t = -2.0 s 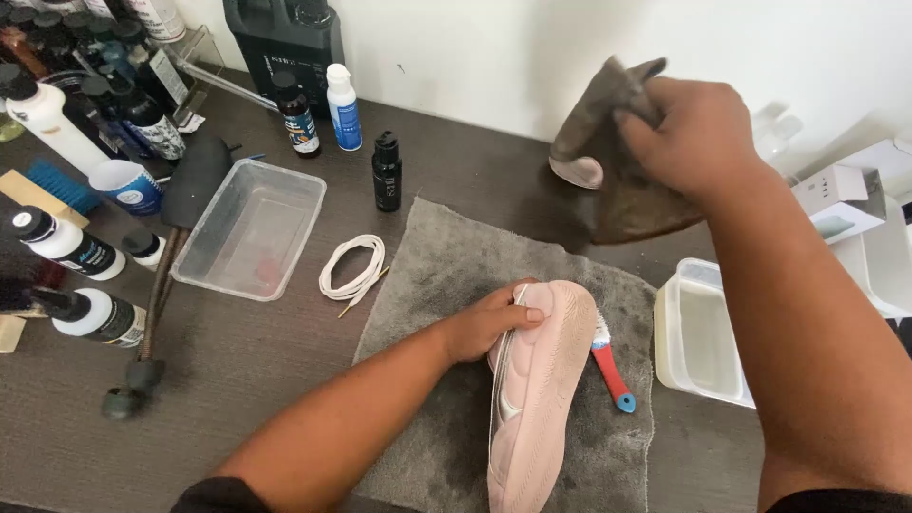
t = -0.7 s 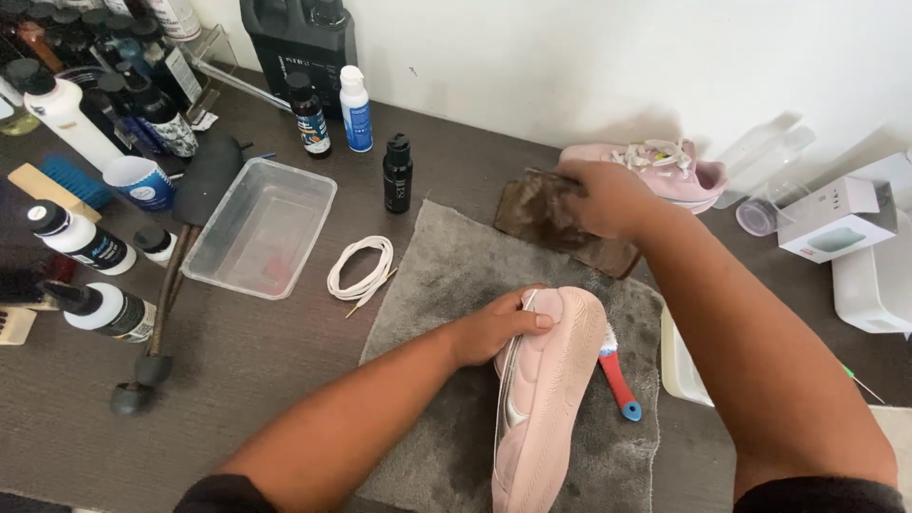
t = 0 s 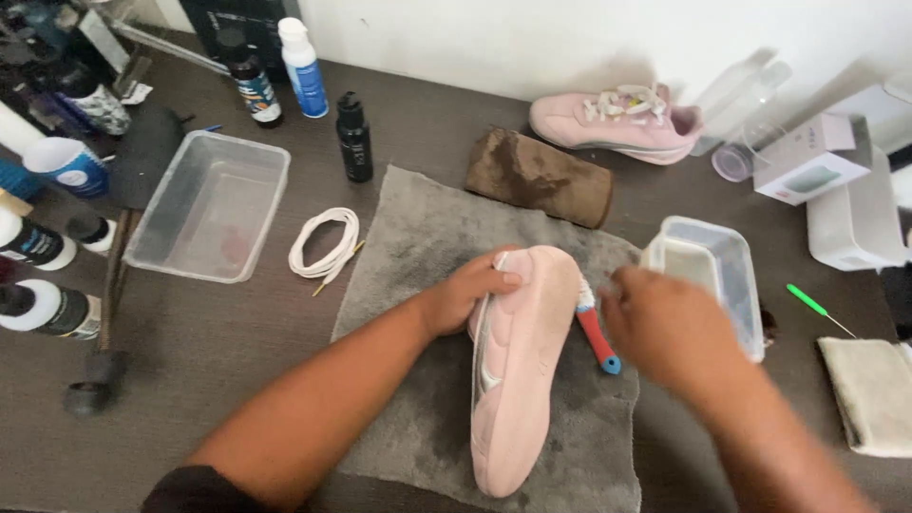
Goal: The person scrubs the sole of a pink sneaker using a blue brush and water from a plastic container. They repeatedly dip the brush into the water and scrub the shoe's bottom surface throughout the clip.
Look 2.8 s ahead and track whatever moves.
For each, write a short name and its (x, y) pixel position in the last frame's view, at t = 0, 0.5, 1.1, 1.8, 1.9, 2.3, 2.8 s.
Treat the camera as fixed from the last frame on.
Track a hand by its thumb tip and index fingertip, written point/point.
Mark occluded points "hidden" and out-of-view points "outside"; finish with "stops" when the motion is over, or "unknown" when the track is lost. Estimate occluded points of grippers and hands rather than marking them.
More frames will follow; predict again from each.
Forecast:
pink sneaker without laces: (520, 363) (514, 372) (527, 412) (519, 410) (519, 408) (529, 386) (526, 381)
blue and red scrub brush: (591, 325) (588, 309) (658, 336) (619, 309) (617, 311) (633, 309) (589, 383)
left hand: (517, 280)/(536, 268) (516, 268)/(546, 248) (545, 314)/(569, 295) (544, 319)/(568, 306) stops
right hand: (604, 294)/(626, 299) (590, 338)/(601, 321) (638, 347)/(646, 352) (631, 307)/(599, 282) (628, 318)/(596, 289) (610, 383)/(599, 293) (583, 429)/(551, 382)

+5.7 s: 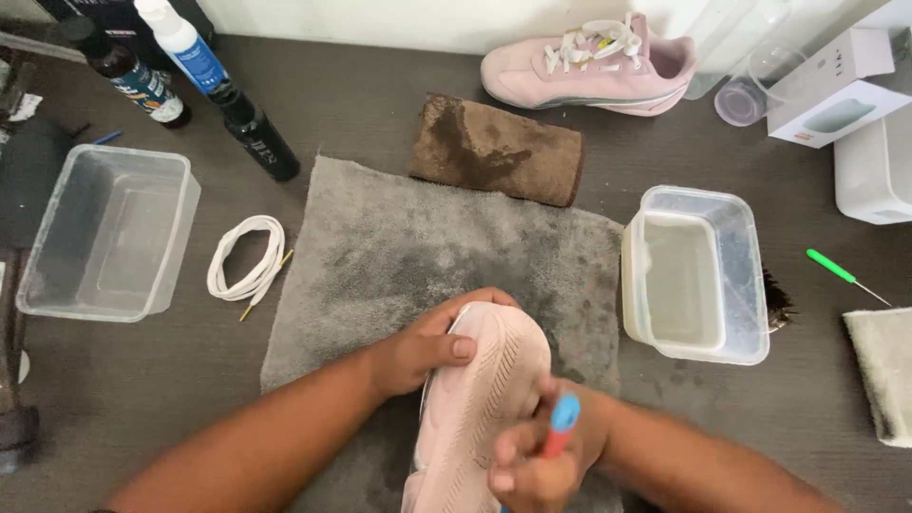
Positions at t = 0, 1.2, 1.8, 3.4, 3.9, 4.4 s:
blue and red scrub brush: (549, 453) (571, 385) (551, 436) (545, 409) (603, 303) (568, 357)
left hand: (472, 349)/(516, 324) (476, 345)/(516, 323) (474, 346)/(513, 322) (481, 345)/(515, 326) (490, 343)/(523, 321) (480, 345)/(514, 323)
right hand: (547, 490)/(547, 464) (536, 450)/(511, 408) (520, 472)/(502, 455) (551, 387)/(518, 405) (629, 291)/(571, 285) (524, 432)/(513, 381)

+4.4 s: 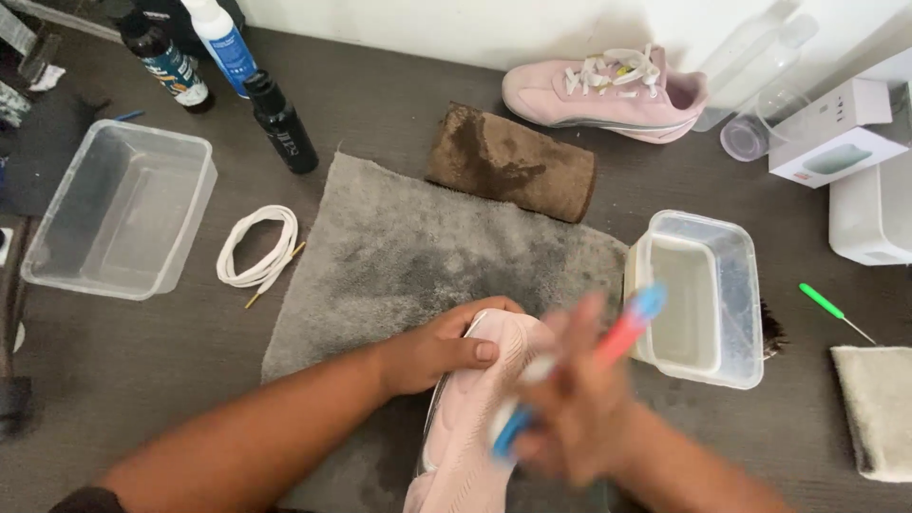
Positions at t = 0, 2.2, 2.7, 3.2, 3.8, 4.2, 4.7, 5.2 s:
pink sneaker without laces: (470, 427) (477, 434) (468, 417) (461, 421) (470, 420) (479, 433) (480, 445) (486, 446)
blue and red scrub brush: (577, 373) (599, 352) (518, 450) (534, 413) (563, 390) (628, 396) outside (878, 377)
right hand: (530, 444)/(521, 393) (560, 389)/(546, 363) (573, 388)/(513, 409) (540, 483)/(493, 418) (521, 470)/(508, 403) (625, 435)/(625, 367) (902, 451)/outside (844, 381)/(855, 368)

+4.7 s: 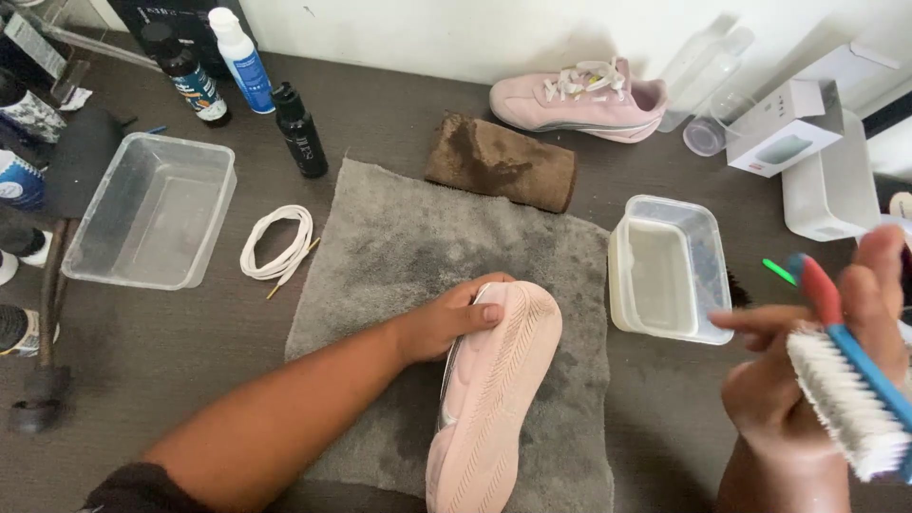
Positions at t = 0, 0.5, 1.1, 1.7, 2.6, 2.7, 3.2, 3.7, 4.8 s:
pink sneaker without laces: (492, 399) (498, 396) (518, 357) (514, 360) stops
blue and red scrub brush: (849, 363) (817, 311) (759, 260) (769, 266) (683, 276) (682, 276) (679, 280) stops
right hand: (820, 335)/(860, 278) (791, 317)/(799, 308) (761, 288)/(759, 267) (772, 295)/(778, 280) (694, 296)/(687, 276) (694, 297)/(686, 277) (691, 299)/(683, 277) stops

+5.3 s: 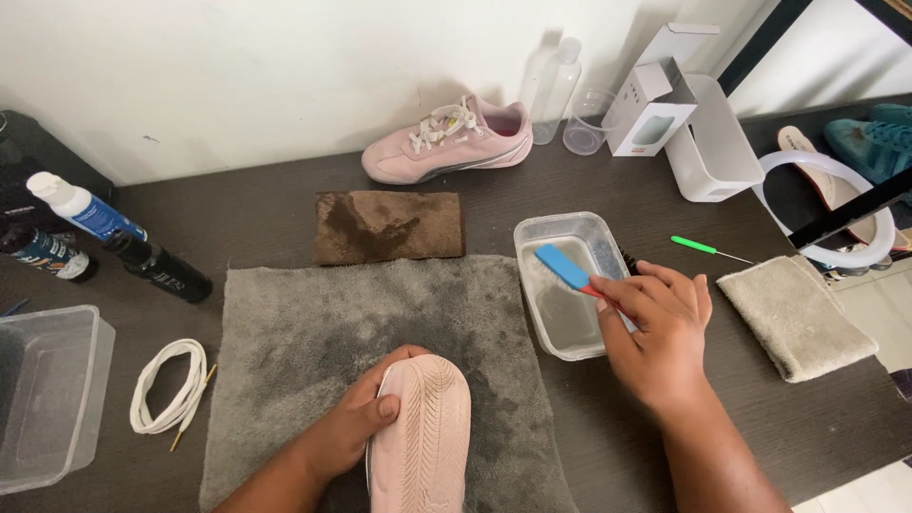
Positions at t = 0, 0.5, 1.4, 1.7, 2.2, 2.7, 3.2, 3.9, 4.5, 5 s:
blue and red scrub brush: (586, 284) (586, 282) (578, 301) (576, 300) (578, 293) (577, 292) (578, 300) (580, 289) (579, 295) (579, 298)
right hand: (606, 303)/(594, 283) (603, 302)/(595, 283) (594, 314)/(580, 299) (594, 312)/(581, 297) (595, 309)/(585, 290) (598, 306)/(586, 290) (600, 312)/(584, 296) (599, 302)/(589, 287) (598, 306)/(585, 292) (598, 310)/(583, 294)

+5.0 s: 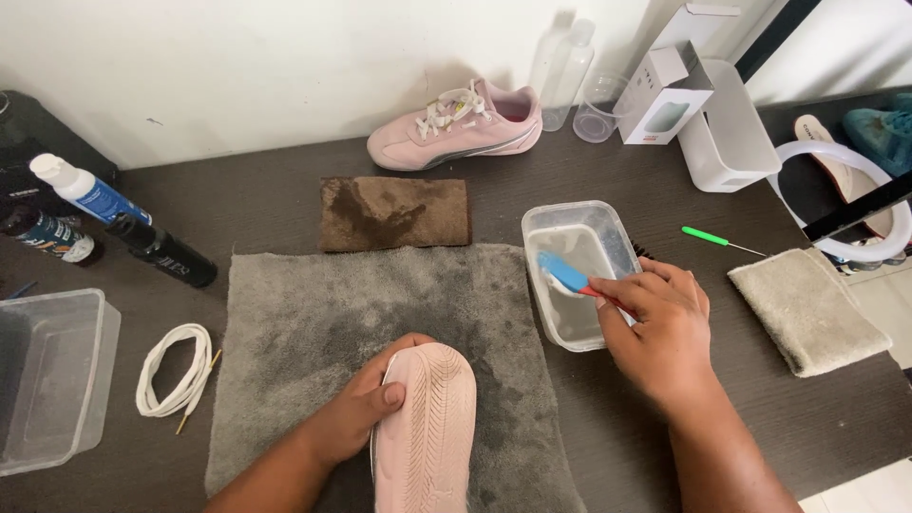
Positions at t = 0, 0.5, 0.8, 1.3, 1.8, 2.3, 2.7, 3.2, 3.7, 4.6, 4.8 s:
blue and red scrub brush: (587, 288) (585, 287) (585, 287) (590, 277) (586, 287) (586, 287) (586, 286) (593, 276) (627, 254) (626, 274) (627, 274)
right hand: (607, 300)/(592, 284) (605, 301)/(593, 284) (605, 301)/(592, 284) (607, 293)/(600, 278) (602, 302)/(592, 284) (602, 302)/(591, 284) (602, 302)/(591, 284) (615, 291)/(605, 274) (658, 279)/(653, 258) (660, 267)/(656, 286) (660, 267)/(655, 287)

